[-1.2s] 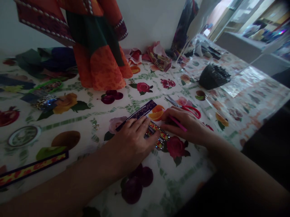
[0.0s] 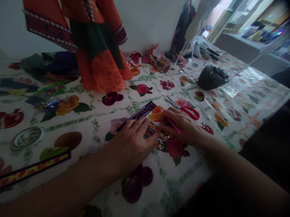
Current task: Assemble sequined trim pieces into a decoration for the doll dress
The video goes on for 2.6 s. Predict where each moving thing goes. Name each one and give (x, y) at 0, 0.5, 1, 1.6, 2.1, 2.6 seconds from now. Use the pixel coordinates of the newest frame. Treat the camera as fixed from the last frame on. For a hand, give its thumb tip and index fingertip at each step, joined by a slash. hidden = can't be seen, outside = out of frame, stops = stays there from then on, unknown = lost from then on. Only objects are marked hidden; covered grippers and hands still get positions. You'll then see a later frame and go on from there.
left hand: (153, 142)/(159, 131) (154, 144)/(157, 132) (153, 144)/(156, 133) (153, 143)/(155, 132) (150, 126)/(157, 125) (143, 123)/(147, 120)

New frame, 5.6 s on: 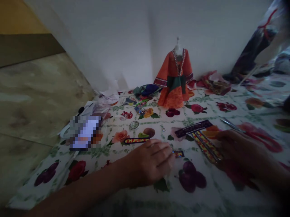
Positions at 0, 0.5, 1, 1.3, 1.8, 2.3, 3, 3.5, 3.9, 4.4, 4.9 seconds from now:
pink pen-like stick: hidden hidden hidden (239, 144) (237, 135) (236, 133) (231, 133) (227, 134) stops
thin white tape roll: (134, 125) (134, 125) (134, 125) (134, 125) (134, 125) (134, 125) (136, 125) (137, 124) (155, 131) (179, 131) (179, 127)
left hand: (169, 166)/(175, 160) (154, 141)/(159, 138) (163, 150)/(167, 147) (173, 158)/(176, 151) (174, 159)/(176, 151) (153, 147)/(157, 144) (137, 130)/(137, 128) (139, 129)/(138, 132) (156, 137)/(155, 140) (180, 139)/(180, 141) (180, 134)/(183, 135)
right hand: (218, 142)/(218, 141) (224, 138)/(220, 137) (224, 138)/(219, 138) (225, 138)/(220, 136) (232, 136)/(222, 124) (234, 134)/(223, 122) (230, 138)/(219, 124) (233, 132)/(221, 122) (235, 137)/(223, 125) (192, 142)/(188, 135) (183, 137)/(184, 134)

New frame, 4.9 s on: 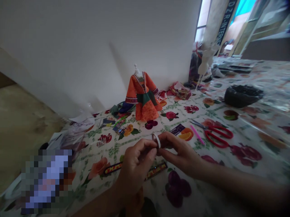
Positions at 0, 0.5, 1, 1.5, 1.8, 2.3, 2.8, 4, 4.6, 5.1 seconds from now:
left hand: (156, 150)/(159, 150) (152, 149)/(158, 147) (153, 150)/(157, 146) (153, 151)/(156, 152) (152, 150)/(155, 153) (153, 150)/(154, 153) (156, 152)/(157, 152) (161, 155)/(162, 158) (163, 158)/(162, 162) (163, 158)/(162, 163)
right hand: (159, 152)/(159, 148) (162, 143)/(160, 143) (159, 149)/(160, 149) (159, 154)/(158, 150) (161, 155)/(156, 145) (162, 153)/(159, 153) (166, 144)/(166, 147) (164, 151)/(168, 157) (164, 155)/(167, 159) (165, 155)/(168, 159)

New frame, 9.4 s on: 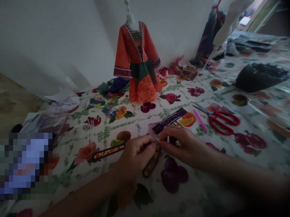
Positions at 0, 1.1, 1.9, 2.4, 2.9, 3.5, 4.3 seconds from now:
yellow-red sequined trim strip: (151, 164) (150, 161) stops
left hand: (159, 142)/(157, 154) (154, 141)/(157, 149) (155, 139)/(159, 144) (155, 139)/(159, 144) (157, 142)/(158, 145) (153, 142)/(157, 142) (157, 143)/(157, 144)

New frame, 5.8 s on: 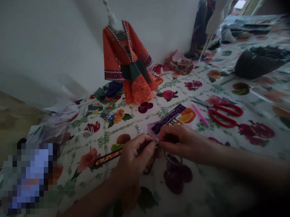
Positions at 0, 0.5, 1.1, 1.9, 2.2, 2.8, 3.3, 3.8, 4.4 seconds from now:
yellow-red sequined trim strip: (150, 163) (150, 163) (149, 167) (149, 164) (150, 162) (153, 162) (157, 162) stops
left hand: (156, 142)/(157, 148) (156, 142)/(158, 149) (156, 144)/(157, 151) (155, 142)/(156, 153) (149, 139)/(151, 151) (152, 142)/(155, 150) (152, 144)/(157, 150) (155, 145)/(157, 151) (152, 143)/(155, 148)
right hand: (162, 146)/(163, 149) (162, 145)/(163, 149) (162, 146)/(163, 150) (163, 145)/(163, 149) (163, 145)/(163, 149) (160, 146)/(159, 144) (160, 148)/(158, 144) (162, 152)/(162, 149) (162, 145)/(164, 147)

